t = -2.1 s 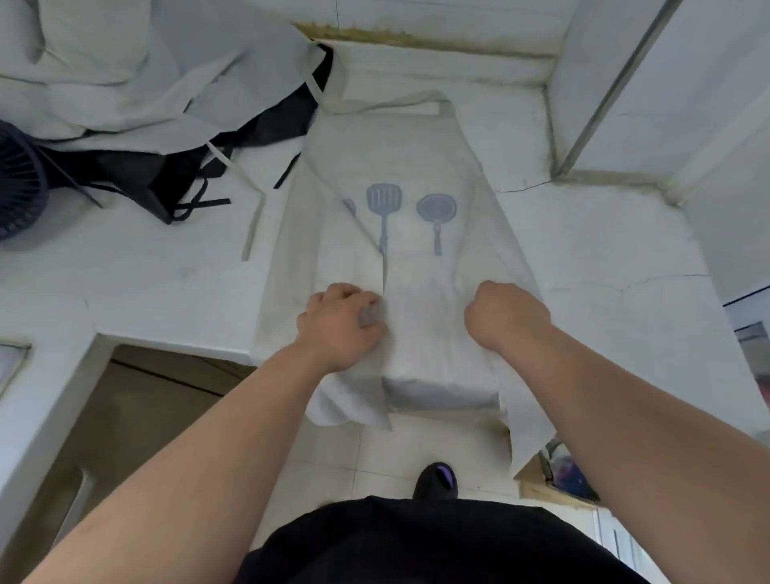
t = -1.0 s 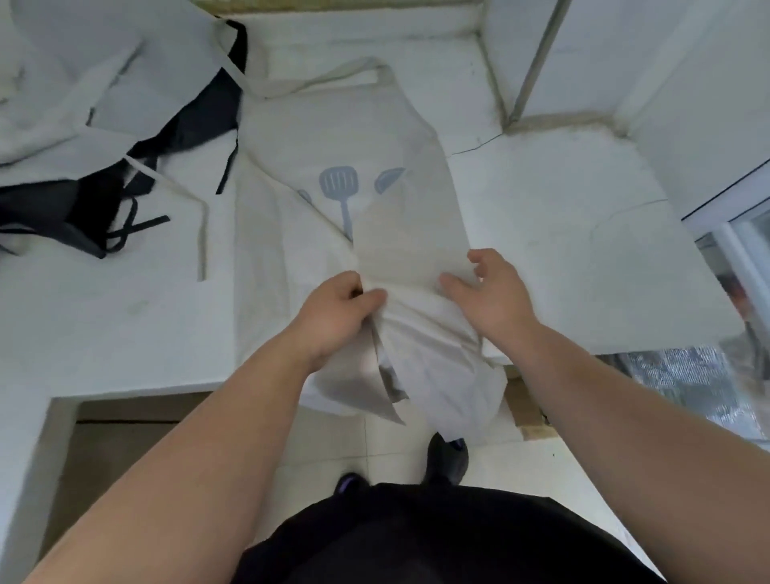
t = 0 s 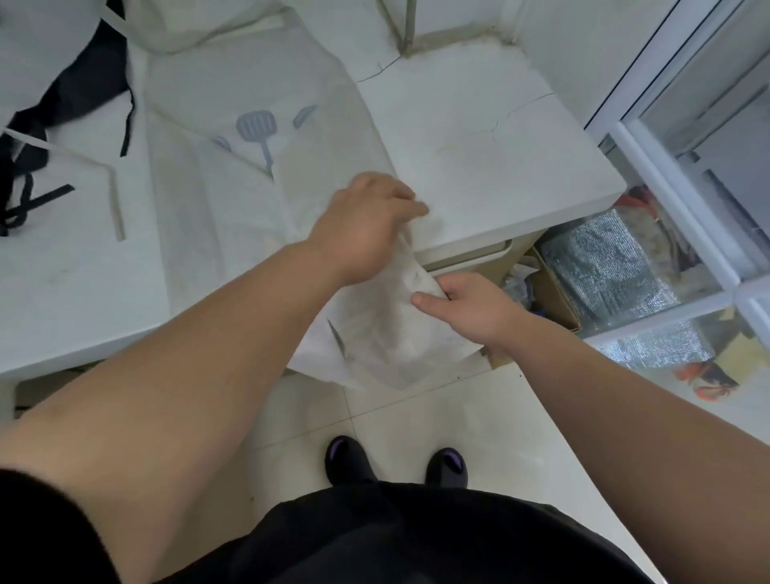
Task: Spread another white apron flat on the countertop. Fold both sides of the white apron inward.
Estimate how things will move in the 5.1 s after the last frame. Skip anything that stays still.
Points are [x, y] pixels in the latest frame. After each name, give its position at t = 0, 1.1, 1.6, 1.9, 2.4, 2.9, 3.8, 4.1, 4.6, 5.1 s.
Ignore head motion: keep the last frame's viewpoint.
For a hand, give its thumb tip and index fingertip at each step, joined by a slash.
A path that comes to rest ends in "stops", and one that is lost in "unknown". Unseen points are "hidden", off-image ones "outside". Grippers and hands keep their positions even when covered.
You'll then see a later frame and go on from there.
white apron with utensil print: [283, 205] [299, 197] [287, 191] [282, 176] [279, 179] [275, 178] [282, 170] [289, 169] [295, 173] [282, 169]
left hand: [389, 214]/[424, 191] [301, 233]/[308, 212] [234, 207]/[238, 189] [247, 182]/[257, 146] [236, 182]/[238, 165] [239, 161]/[237, 158] [275, 178]/[259, 171] [273, 173]/[263, 173] [308, 160]/[317, 162] [146, 118]/[140, 113]
right hand: [409, 292]/[427, 312] [408, 244]/[414, 231] [324, 170]/[336, 157] [278, 167]/[294, 128] [266, 187]/[264, 175] [251, 186]/[250, 179] [271, 111]/[276, 88] outside/[373, 7] [324, 156]/[313, 139] [294, 175]/[308, 146]

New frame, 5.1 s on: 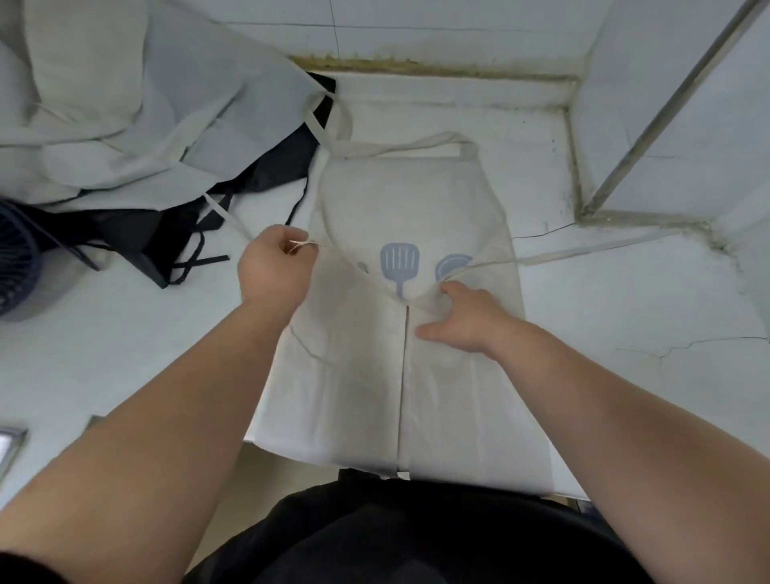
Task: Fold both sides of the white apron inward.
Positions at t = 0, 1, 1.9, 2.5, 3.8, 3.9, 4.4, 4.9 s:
white apron with utensil print: [403, 315] [400, 323] [399, 377] [394, 363] [383, 317] [387, 308] [389, 284] [385, 306]
left hand: [304, 241]/[302, 231] [327, 338]/[326, 296] [410, 477]/[403, 517] [398, 459]/[396, 474] [362, 362]/[342, 314] [364, 346]/[344, 301] [340, 316]/[340, 288] [344, 393]/[330, 341]
right hand: [412, 328]/[438, 290] [449, 348]/[442, 316] [504, 486]/[508, 437] [465, 470]/[480, 419] [432, 362]/[463, 326] [434, 346]/[464, 313] [438, 317]/[470, 284] [413, 408]/[438, 359]

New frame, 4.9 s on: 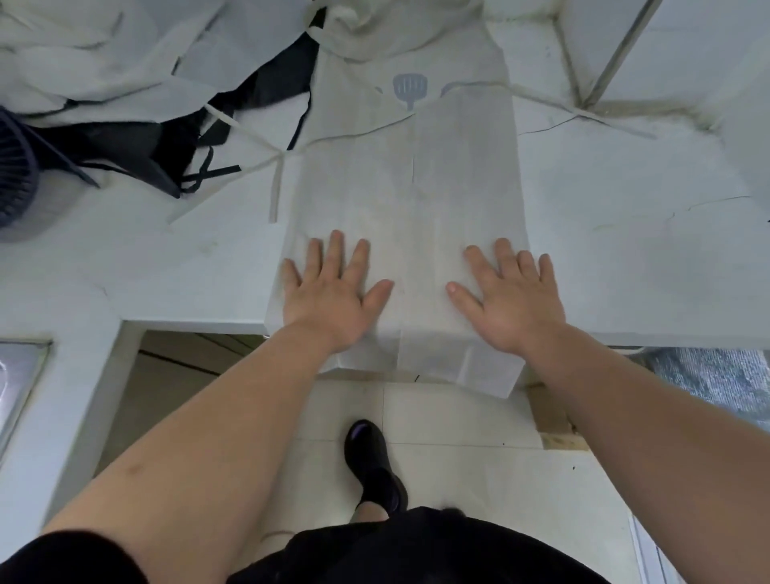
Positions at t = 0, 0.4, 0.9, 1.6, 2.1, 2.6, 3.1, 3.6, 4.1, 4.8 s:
white apron with utensil print: [411, 199] [413, 208] [408, 216] [415, 219] [417, 209] [414, 221] [418, 191] [413, 181] [411, 181] [407, 153]
left hand: [384, 277]/[361, 236] [311, 308]/[294, 273] [297, 313]/[280, 322] [293, 320]/[270, 299] [284, 326]/[304, 304] [292, 357]/[308, 327] [277, 297]/[276, 332] [272, 285]/[254, 319] [354, 355]/[358, 272] [312, 233]/[300, 241]
right hand: [453, 282]/[468, 244] [493, 298]/[516, 267] [500, 324]/[565, 330] [530, 332]/[539, 309] [530, 346]/[509, 316] [520, 386]/[506, 368] [541, 320]/[534, 345] [536, 295]/[558, 339] [456, 344]/[462, 278] [500, 257]/[497, 267]

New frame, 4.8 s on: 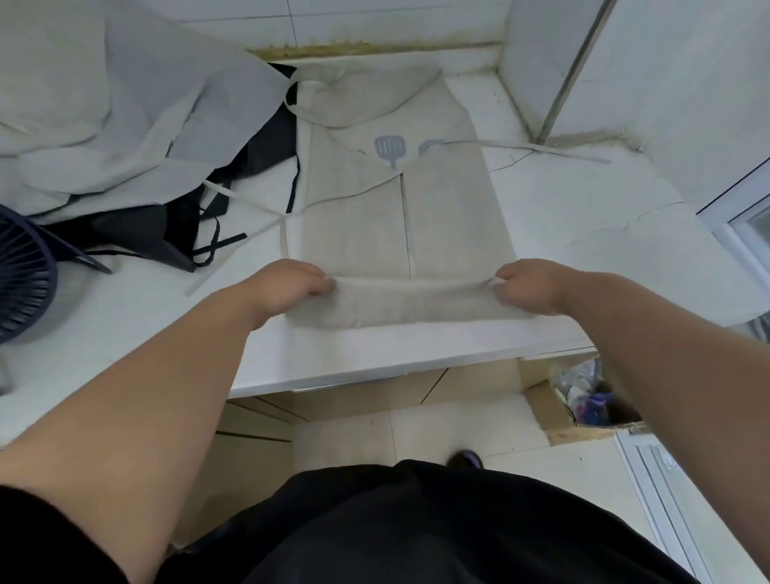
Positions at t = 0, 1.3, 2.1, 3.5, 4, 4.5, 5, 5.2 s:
white apron with utensil print: [403, 205] [404, 197] [410, 187] [402, 195] [409, 204] [420, 217] [416, 223] [413, 222]
left hand: [336, 289]/[324, 297] [400, 296]/[375, 257] [344, 274]/[337, 273] [408, 272]/[392, 238] [409, 268]/[365, 253] [383, 252]/[383, 230] [362, 221]/[359, 227] [353, 215]/[350, 221]
right hand: [500, 284]/[497, 292] [442, 286]/[451, 251] [487, 262]/[501, 267] [434, 256]/[433, 230] [458, 251]/[481, 230] [464, 219]/[456, 207] [449, 209]/[430, 195] [450, 197]/[441, 194]

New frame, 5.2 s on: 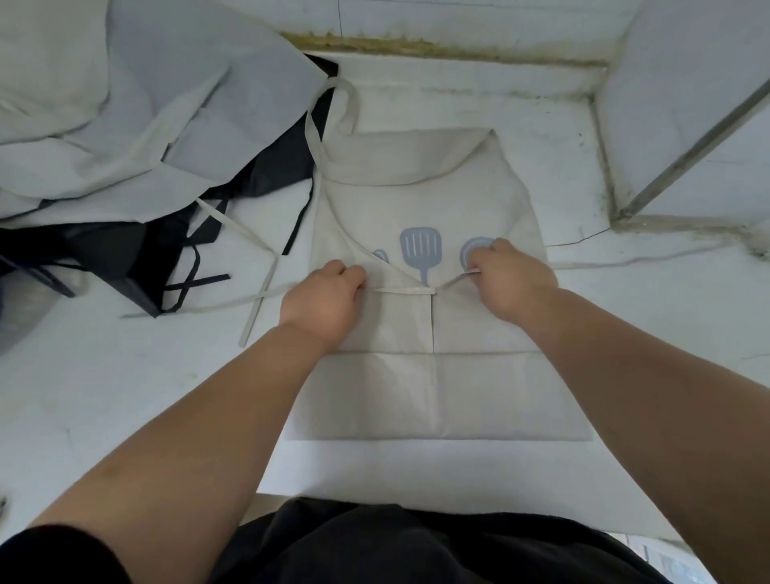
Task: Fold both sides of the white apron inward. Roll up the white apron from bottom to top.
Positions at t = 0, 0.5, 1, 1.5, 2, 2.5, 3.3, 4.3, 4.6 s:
white apron with utensil print: [430, 295] [428, 299] [428, 299] [432, 305] [433, 292] [430, 268] [426, 262] [430, 265] [434, 267]
left hand: [356, 278]/[354, 278] [295, 284]/[302, 284] [368, 329]/[372, 318] [426, 395]/[400, 354] [376, 383]/[392, 378] [335, 319]/[335, 314] [339, 290]/[335, 284] [467, 318]/[472, 282] [467, 316]/[471, 292]
right hand: [483, 271]/[475, 261] [561, 303]/[562, 293] [460, 353]/[463, 335] [461, 448]/[464, 339] [462, 395]/[480, 384] [520, 321]/[521, 316] [498, 306]/[495, 243] [526, 286]/[523, 299] [531, 302]/[542, 309]

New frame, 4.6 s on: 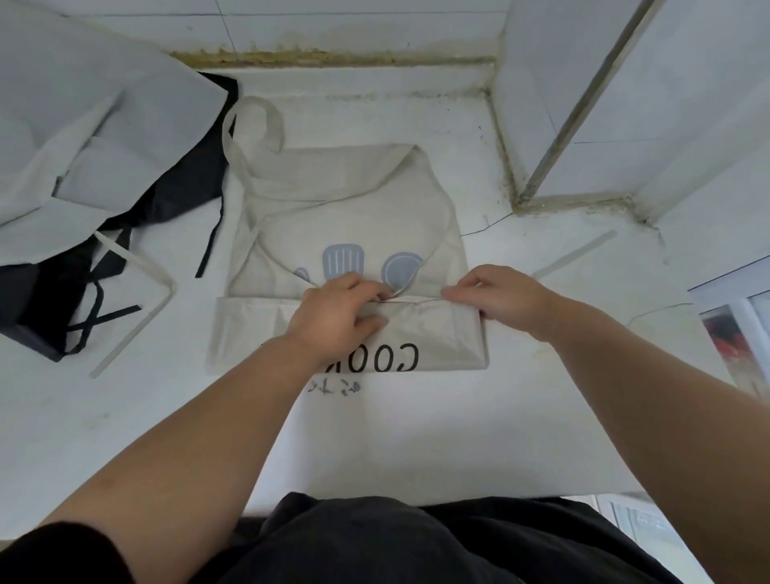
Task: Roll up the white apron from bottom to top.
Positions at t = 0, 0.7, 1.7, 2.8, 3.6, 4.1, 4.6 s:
white apron with utensil print: [346, 271] [348, 265] [336, 267] [335, 258] [332, 235] [327, 233] [348, 297]
left hand: [385, 314]/[388, 290] [391, 293]/[375, 303] [201, 305]/[194, 288] [309, 353]/[320, 300] [246, 267]/[232, 256] [315, 280]/[294, 239] [308, 284]/[289, 312]
right hand: [441, 292]/[453, 298] [453, 292]/[465, 291] [368, 313]/[388, 284] [376, 310]/[381, 297] [402, 246]/[418, 221] [376, 251]/[389, 220] [396, 240]/[408, 236]

